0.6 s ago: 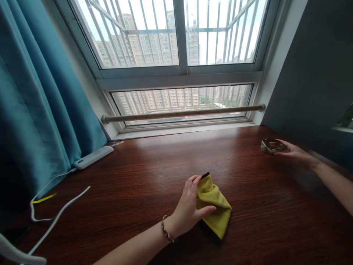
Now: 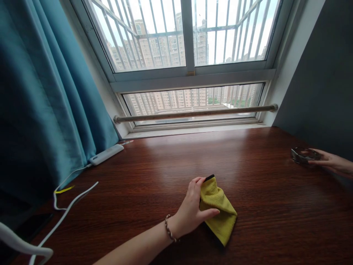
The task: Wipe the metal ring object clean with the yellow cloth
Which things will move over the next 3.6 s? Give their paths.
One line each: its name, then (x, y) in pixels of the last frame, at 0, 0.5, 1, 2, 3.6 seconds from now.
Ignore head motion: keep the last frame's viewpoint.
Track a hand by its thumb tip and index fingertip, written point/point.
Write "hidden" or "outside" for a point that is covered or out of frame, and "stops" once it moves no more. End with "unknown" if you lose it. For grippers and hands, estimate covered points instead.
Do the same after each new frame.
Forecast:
yellow cloth with black trim: (218, 209) (218, 208) (218, 211) (223, 198) (220, 212)
left hand: (218, 213)/(206, 179) (217, 213)/(207, 179) (205, 199)/(203, 177) outside/(237, 222) outside/(233, 214)
right hand: (309, 162)/(304, 150) (308, 159)/(302, 147) (269, 162)/(266, 149) (244, 171)/(251, 160) (229, 195)/(228, 196)

